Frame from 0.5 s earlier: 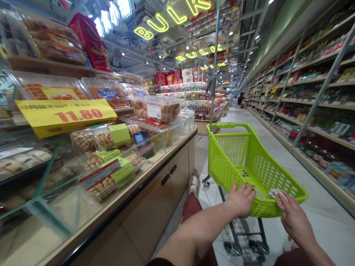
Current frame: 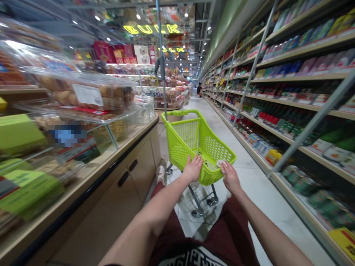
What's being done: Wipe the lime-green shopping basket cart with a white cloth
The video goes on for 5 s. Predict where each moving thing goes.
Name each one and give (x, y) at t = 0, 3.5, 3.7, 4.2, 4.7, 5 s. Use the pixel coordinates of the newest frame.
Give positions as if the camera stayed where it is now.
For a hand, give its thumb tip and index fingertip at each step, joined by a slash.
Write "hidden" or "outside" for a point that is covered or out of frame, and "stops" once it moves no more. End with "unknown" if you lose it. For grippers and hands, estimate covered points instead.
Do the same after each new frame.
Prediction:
lime-green shopping basket cart: (197, 148) (194, 142) (190, 142) (184, 137) (195, 141) (193, 141)
white cloth: (221, 164) hidden hidden hidden hidden (223, 148)
left hand: (199, 172)/(204, 161) (186, 148)/(187, 139) (182, 146)/(184, 138) stops

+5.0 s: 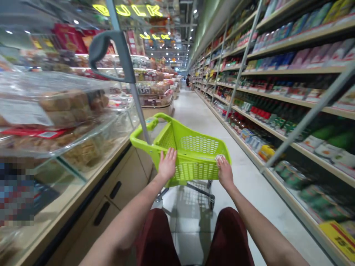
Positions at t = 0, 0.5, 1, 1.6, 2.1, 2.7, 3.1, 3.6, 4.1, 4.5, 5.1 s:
white cloth: (220, 159) (214, 157) (201, 158) (205, 164) (165, 148) (156, 141) (164, 145) (175, 150) (181, 152) (187, 154) (165, 144)
left hand: (172, 163)/(176, 151) (173, 165)/(176, 151) (193, 168)/(197, 154) (207, 165)/(208, 160) (164, 153)/(168, 145) (156, 148)/(161, 141) (163, 153)/(165, 143) (173, 155)/(177, 149) (178, 157)/(183, 152) (184, 154)/(188, 149) (165, 149)/(168, 143)
right hand: (217, 164)/(214, 157) (215, 166)/(211, 158) (198, 168)/(200, 154) (216, 172)/(215, 159) (215, 173)/(214, 161) (215, 173)/(214, 161) (216, 173)/(214, 161) (221, 172)/(221, 161) (211, 172)/(209, 160) (192, 164)/(187, 154) (190, 166)/(190, 157)

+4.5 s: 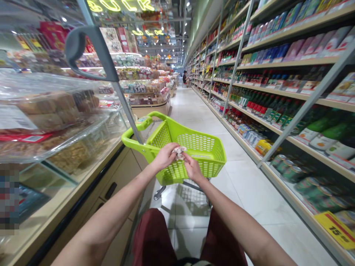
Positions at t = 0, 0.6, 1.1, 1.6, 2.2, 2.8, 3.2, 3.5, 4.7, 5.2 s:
white cloth: (180, 152) (157, 143) (155, 140) (183, 161) (187, 168) (209, 160) (221, 160) (196, 158) (180, 154) (179, 152)
left hand: (176, 152)/(181, 148) (158, 148)/(161, 142) (156, 146)/(159, 139) (183, 161)/(180, 153) (192, 169)/(189, 167) (169, 160)/(170, 148) (167, 163)/(170, 149) (168, 163)/(170, 150) (162, 163)/(163, 150) (139, 156)/(136, 141)
right hand: (185, 162)/(180, 152) (184, 164)/(184, 155) (190, 167)/(187, 160) (184, 160)/(183, 156) (188, 175)/(187, 160) (211, 164)/(208, 154) (220, 163)/(219, 153) (201, 163)/(197, 152) (183, 156)/(181, 147) (181, 156)/(179, 145)

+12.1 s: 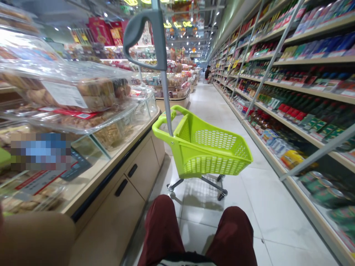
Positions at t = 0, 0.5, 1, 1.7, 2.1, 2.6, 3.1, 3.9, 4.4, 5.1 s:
white cloth: hidden (164, 127) (166, 155) (169, 147) (177, 158) (194, 157) (202, 159) (226, 159) (232, 163) (240, 168)

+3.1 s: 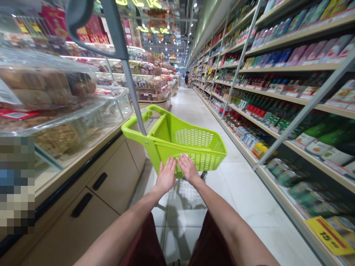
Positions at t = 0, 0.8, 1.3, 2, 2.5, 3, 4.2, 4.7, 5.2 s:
white cloth: (181, 158) (203, 154) (209, 158) (217, 162) (222, 162) (213, 156) (180, 158) (171, 155) (152, 150)
left hand: (173, 176)/(177, 161) (204, 171)/(197, 148) unknown
right hand: (180, 167)/(176, 162) (202, 159)/(200, 152) unknown

